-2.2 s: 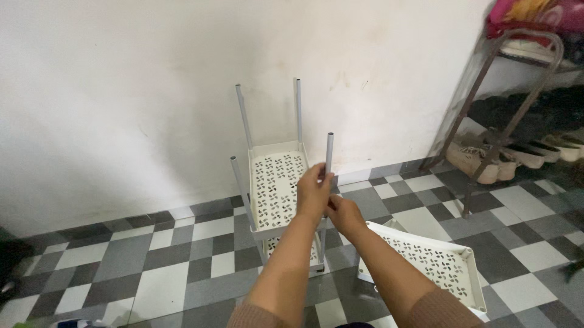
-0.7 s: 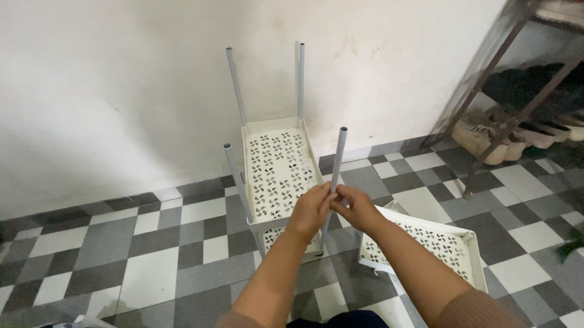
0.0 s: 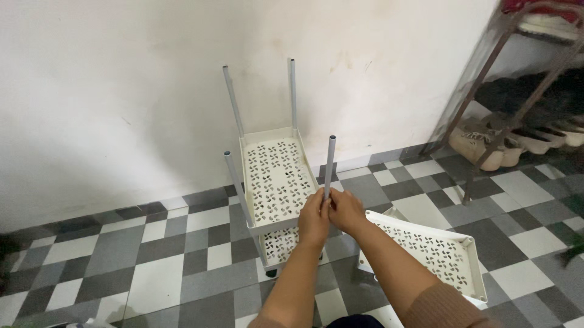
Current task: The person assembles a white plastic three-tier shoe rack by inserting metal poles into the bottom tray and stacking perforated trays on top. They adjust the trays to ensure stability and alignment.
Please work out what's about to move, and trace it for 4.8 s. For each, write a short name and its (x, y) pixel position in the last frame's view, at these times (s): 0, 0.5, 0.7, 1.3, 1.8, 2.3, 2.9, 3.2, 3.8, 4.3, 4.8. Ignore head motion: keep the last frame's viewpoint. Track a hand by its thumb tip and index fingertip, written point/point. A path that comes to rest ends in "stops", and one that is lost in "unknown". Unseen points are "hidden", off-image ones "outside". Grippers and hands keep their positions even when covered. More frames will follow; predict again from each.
white wheeled rack with poles: (279, 196) (281, 196) (277, 198) (280, 206) (285, 205) (283, 199) (283, 194) (282, 194) (284, 193) (281, 182) (281, 182)
gray metal pole: (328, 175) (315, 191) (295, 197) (253, 214) (220, 195) (215, 187) (213, 176) (209, 171) (212, 168) (206, 159) (206, 159)
left hand: (327, 200)/(326, 189) (313, 219)/(313, 207) (299, 222)/(300, 219) (266, 232)/(266, 231) (237, 217)/(238, 221) (233, 217)/(230, 208) (232, 203)/(221, 197) (227, 195)/(227, 193) (231, 197)/(213, 186) (357, 272)/(346, 257) (365, 266)/(355, 257)
right hand: (328, 202)/(328, 197) (312, 223)/(314, 216) (301, 231)/(303, 223) (304, 223)/(302, 204) (322, 210)/(325, 185) (343, 181)/(352, 162) (344, 176)/(350, 161) (349, 166)/(352, 164) (350, 172)/(356, 167) (466, 266)/(486, 260) (473, 296)/(477, 287)

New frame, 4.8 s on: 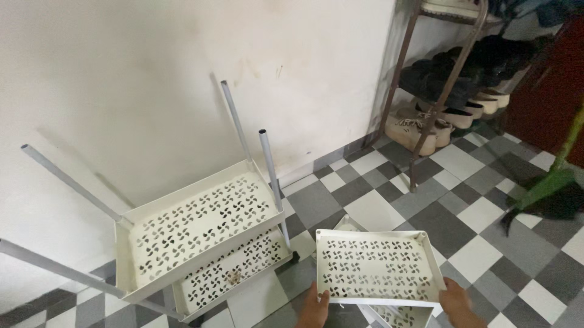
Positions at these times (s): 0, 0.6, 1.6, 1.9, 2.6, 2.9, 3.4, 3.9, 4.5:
white perforated plastic tray: (377, 267) (409, 240) (335, 56) outside outside outside outside outside outside
left hand: (329, 287)/(318, 278) (348, 248)/(331, 233) (205, 82)/(196, 74) outside outside outside outside outside/(4, 204) outside/(34, 201)
right hand: (439, 286)/(440, 273) (483, 243)/(479, 235) (469, 69)/(459, 49) (339, 34)/(331, 14) (245, 65)/(237, 48) (245, 75)/(241, 61) (242, 80)/(238, 65) (224, 69)/(243, 60) (244, 66)/(256, 94)

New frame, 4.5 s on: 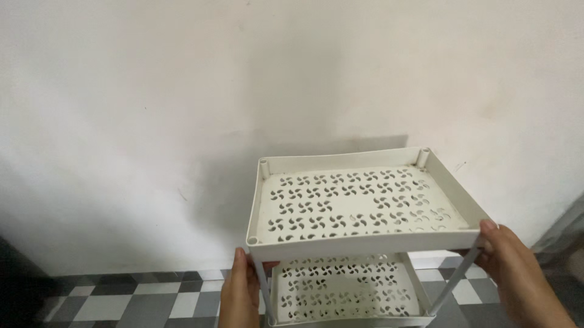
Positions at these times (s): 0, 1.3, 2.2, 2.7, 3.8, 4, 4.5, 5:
left hand: (234, 250)/(266, 250) (252, 254)/(266, 265) (264, 282)/(264, 271) (266, 277)/(267, 262) (268, 279)/(269, 265) (267, 279)/(266, 264) (252, 256)/(271, 282) (260, 249)/(271, 274)
right hand: (489, 222)/(473, 237) (454, 246)/(471, 221) (282, 264)/(284, 260) (282, 262)/(286, 257) (287, 263)/(287, 258) (289, 264)/(287, 258) (288, 266)/(291, 261) (290, 271)/(291, 264)

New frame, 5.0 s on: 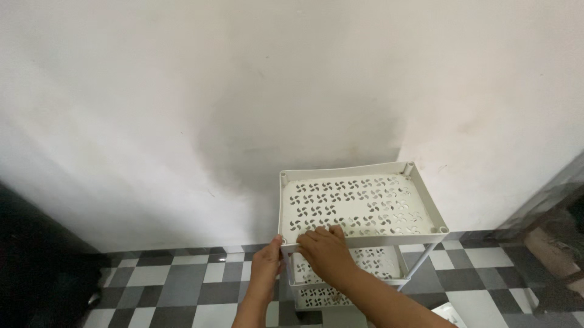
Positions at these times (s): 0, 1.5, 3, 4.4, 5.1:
white wheeled rack with poles: (351, 275) (351, 275) (332, 316) outside outside
gray metal pole: (285, 272) (285, 272) (270, 254) hidden hidden
white perforated plastic tray: (356, 206) (340, 216) (343, 237) (354, 233) (347, 225)
left hand: (278, 236)/(286, 253) (430, 239)/(438, 249) (370, 287)/(375, 303) (311, 255)/(325, 263) (320, 291)/(315, 291)
right hand: (301, 253)/(302, 249) (439, 229)/(434, 242) (430, 232)/(430, 229) (420, 271)/(423, 283) (426, 273)/(405, 279)

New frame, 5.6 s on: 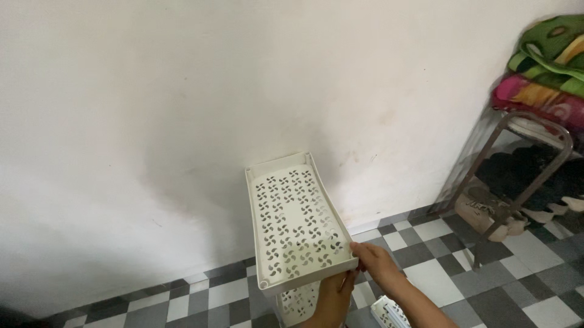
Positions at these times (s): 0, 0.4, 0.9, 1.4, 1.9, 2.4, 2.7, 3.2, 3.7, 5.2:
white wheeled rack with poles: (301, 305) (301, 305) (301, 305) (300, 305) (309, 264) (302, 263) (293, 269) (297, 260) stops
white perforated plastic tray: (294, 223) (294, 222) (294, 220) (306, 219) (294, 210) (292, 204) (291, 201) (284, 195) (282, 192) (289, 198)
left hand: (354, 273)/(358, 265) (354, 273)/(355, 266) (351, 280)/(344, 262) (329, 292)/(318, 287) (263, 263)/(254, 262) (242, 254)/(238, 246) (237, 253)/(244, 248) (232, 251)/(235, 245) (220, 249)/(237, 239) (355, 206)/(353, 199)
right hand: (354, 244)/(352, 263) (355, 243)/(351, 257) (355, 235)/(353, 245) (354, 207)/(357, 182) (369, 208)/(364, 188) (350, 210)/(354, 196) (298, 230)/(300, 212) (232, 239)/(233, 235) (232, 240)/(237, 235) (367, 195)/(366, 190)

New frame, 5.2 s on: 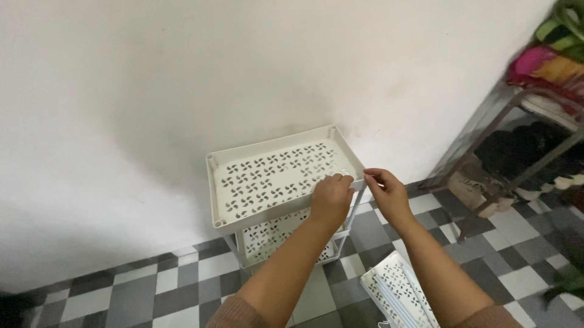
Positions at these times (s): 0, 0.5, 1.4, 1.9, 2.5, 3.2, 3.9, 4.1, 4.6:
left hand: (353, 190)/(352, 183) (360, 187)/(359, 184) (220, 179)/(209, 166) (227, 197)/(213, 166) (222, 181)/(215, 170) (217, 157)/(218, 166) (213, 183)/(216, 199) (220, 188)/(226, 207) (221, 187)/(225, 204)
right hand: (367, 178)/(365, 172) (367, 180)/(363, 180) (349, 158)/(347, 142) (354, 159)/(347, 143) (353, 158)/(349, 146) (341, 132)/(343, 152) (360, 157)/(359, 169) (360, 162)/(356, 173) (359, 161)/(359, 167)

